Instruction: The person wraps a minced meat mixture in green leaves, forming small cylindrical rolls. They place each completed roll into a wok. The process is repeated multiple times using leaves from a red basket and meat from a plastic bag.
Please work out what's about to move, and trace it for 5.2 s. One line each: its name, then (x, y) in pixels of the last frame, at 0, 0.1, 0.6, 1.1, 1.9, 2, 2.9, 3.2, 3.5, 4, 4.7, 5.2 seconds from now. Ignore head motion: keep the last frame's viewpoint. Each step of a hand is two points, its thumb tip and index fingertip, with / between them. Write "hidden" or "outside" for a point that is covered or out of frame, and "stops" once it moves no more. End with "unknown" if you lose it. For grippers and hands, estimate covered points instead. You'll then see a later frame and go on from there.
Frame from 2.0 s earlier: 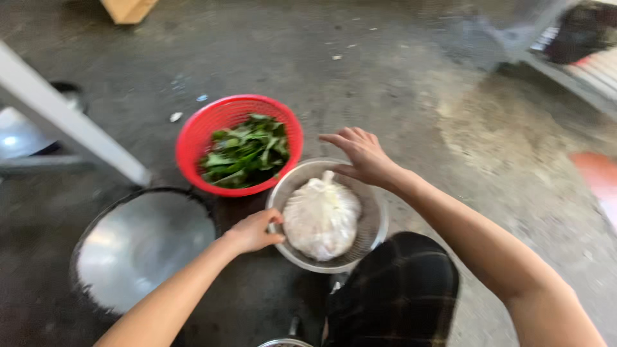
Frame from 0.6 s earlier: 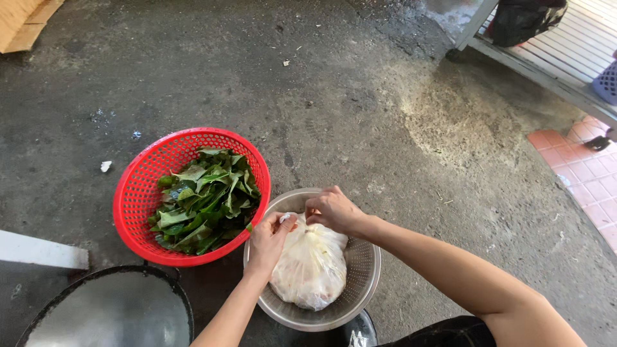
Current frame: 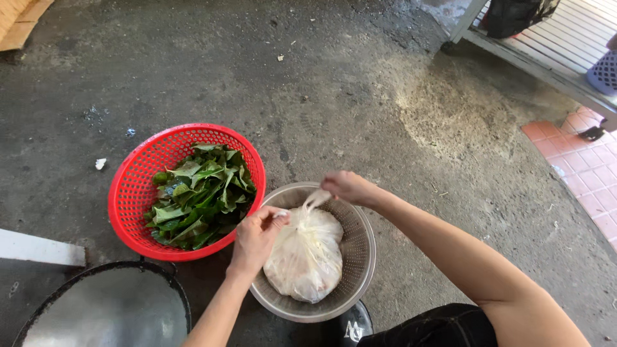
white plastic bag of minced meat: (304, 254) (305, 251) (308, 253) (306, 247) (304, 249) (305, 246) (302, 247) (302, 249) (310, 254) (312, 243) (306, 239) (307, 251)
left hand: (288, 214)/(287, 216) (297, 222)/(293, 220) (294, 236)/(294, 227) (271, 246)/(265, 239) (261, 267)/(259, 267) (252, 274)/(251, 273) (287, 279)/(276, 219) (299, 286)/(285, 220) (298, 288)/(282, 229) (292, 237)/(291, 203) (270, 213)/(269, 223) (263, 218)/(269, 224)
right hand: (320, 189)/(321, 191) (331, 215)/(323, 203) (319, 227)/(319, 222) (347, 198)/(347, 195) (321, 211)/(322, 205) (331, 201)/(332, 197) (337, 270)/(328, 259) (318, 250)/(293, 239) (331, 301)/(321, 268) (340, 227)/(329, 209) (322, 210)/(324, 215) (321, 204)/(322, 209)

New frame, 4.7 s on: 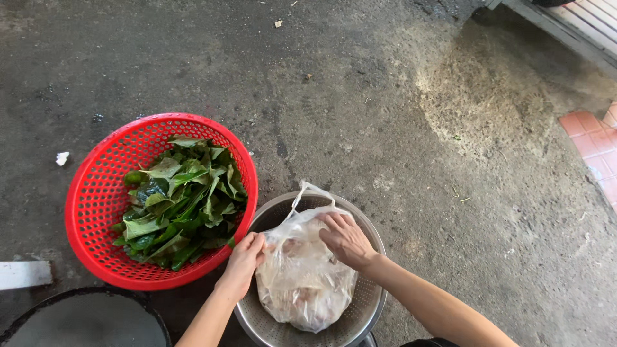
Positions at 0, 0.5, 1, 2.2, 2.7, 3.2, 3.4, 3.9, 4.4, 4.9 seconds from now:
white plastic bag of minced meat: (306, 270) (306, 282) (306, 288) (299, 289) (299, 291) (299, 293) (299, 301) (302, 299) (303, 294) (300, 300)
left hand: (262, 236)/(260, 249) (253, 240)/(260, 246) (260, 245)/(255, 254) outside/(300, 320) (288, 321)/(284, 309) outside outside (295, 315)/(280, 301) (280, 307)/(271, 302) (274, 317)/(274, 317)
right hand: (325, 233)/(328, 240) (325, 224)/(325, 229) (316, 245)/(325, 252) (352, 304)/(336, 285) (345, 287)/(326, 278) (351, 308)/(353, 303) (337, 303)/(335, 296) (295, 259)/(287, 246) (311, 269)/(307, 275) (317, 281)/(311, 275)

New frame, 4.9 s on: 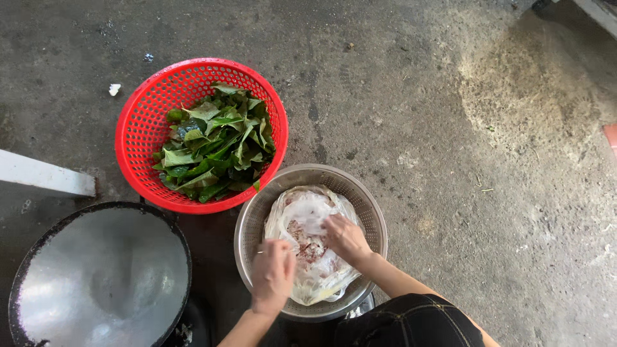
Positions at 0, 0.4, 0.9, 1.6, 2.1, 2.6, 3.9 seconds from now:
white plastic bag of minced meat: (311, 244) (315, 243) (314, 244) (317, 241) (314, 248) (316, 246) (295, 253)
left hand: (288, 250)/(287, 250) (302, 247)/(306, 221) (273, 234)/(292, 198) (291, 228)/(282, 198) (294, 211)/(284, 198) (294, 218)/(283, 192) (276, 260)/(268, 239)
right hand: (328, 233)/(325, 225) (369, 226)/(372, 217) (346, 247)/(310, 227) (347, 226)/(343, 199) (334, 218)/(334, 210) (335, 227)/(329, 226) (400, 200)/(391, 203)

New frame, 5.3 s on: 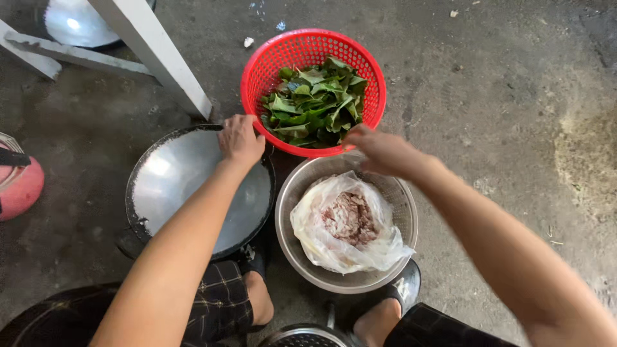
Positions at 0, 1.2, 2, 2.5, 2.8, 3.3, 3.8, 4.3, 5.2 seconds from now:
black-rimmed steel wok: (200, 194) (200, 194) (200, 194) (200, 194) (200, 194) (200, 194) (190, 189) (192, 175) (188, 179)
single green leaf: hidden (307, 183) (318, 249) (304, 261) (298, 265) (299, 283) (253, 203) (270, 185) (303, 178)
left hand: (261, 137)/(255, 123) (308, 202)/(303, 203) (328, 235)/(312, 224) (310, 255)/(302, 253) (305, 265)/(297, 261) (308, 280)/(298, 276) (262, 197)/(249, 194) (278, 190)/(266, 190) (309, 183)/(297, 182)
right hand: (360, 171)/(344, 148) (321, 153)/(310, 157) (328, 245)/(344, 221) (323, 252)/(321, 241) (314, 251)/(313, 240) (314, 256)/(312, 247) (351, 226)/(354, 217) (367, 239)/(368, 229) (339, 234)/(332, 208)

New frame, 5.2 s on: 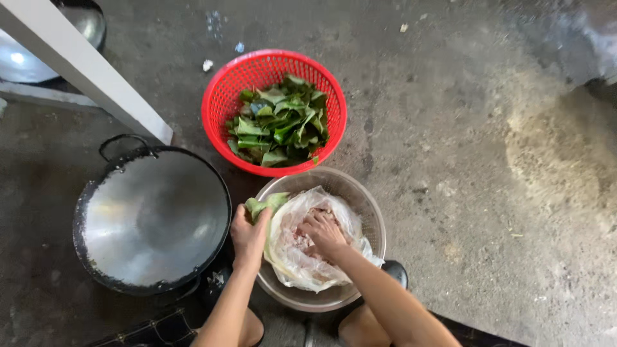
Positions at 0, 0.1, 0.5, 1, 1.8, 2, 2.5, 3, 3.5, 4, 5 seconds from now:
single green leaf: (264, 206) (277, 225) (290, 260) (298, 249) (300, 253) (298, 248) (299, 244) (303, 252) (304, 251) (300, 249) (295, 246)
small portion of minced meat: hidden hidden hidden hidden hidden hidden (305, 230) (300, 230) (295, 230) (289, 230) (289, 225)
left hand: (270, 211)/(260, 210) (290, 222)/(277, 220) (298, 249)/(280, 245) (307, 249)/(298, 232) (308, 249)/(303, 250) (300, 242)/(286, 236) (300, 248)/(303, 232) (297, 232)/(302, 225) (299, 236)/(304, 229) (295, 234)/(299, 224) (286, 226)/(294, 226)
right hand: (309, 254)/(300, 229) (308, 252)/(300, 228) (309, 251)/(300, 227) (333, 216)/(318, 206) (339, 231)/(337, 228) (334, 232)/(328, 229) (303, 233)/(305, 230) (300, 234)/(294, 221) (297, 236)/(296, 225) (298, 231)/(293, 227) (296, 230)/(288, 222)

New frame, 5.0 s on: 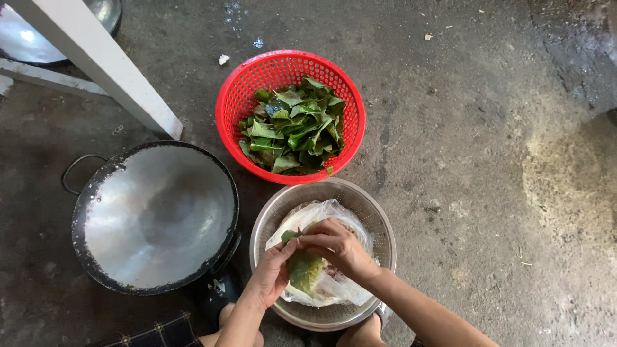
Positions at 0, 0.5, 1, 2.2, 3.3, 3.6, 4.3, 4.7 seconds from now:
left hand: (295, 241)/(302, 242) (296, 241)/(302, 241) (299, 243)/(302, 231) (282, 235)/(297, 233) (297, 247)/(302, 241) (286, 243)/(295, 244) (290, 249)/(285, 246) (299, 257)/(303, 243)
right hand: (307, 249)/(299, 240) (309, 243)/(304, 235) (308, 238)/(305, 228) (343, 259)/(330, 243) (314, 235)/(307, 233) (343, 235)/(344, 245) (321, 234)/(319, 230) (300, 248)/(297, 241)

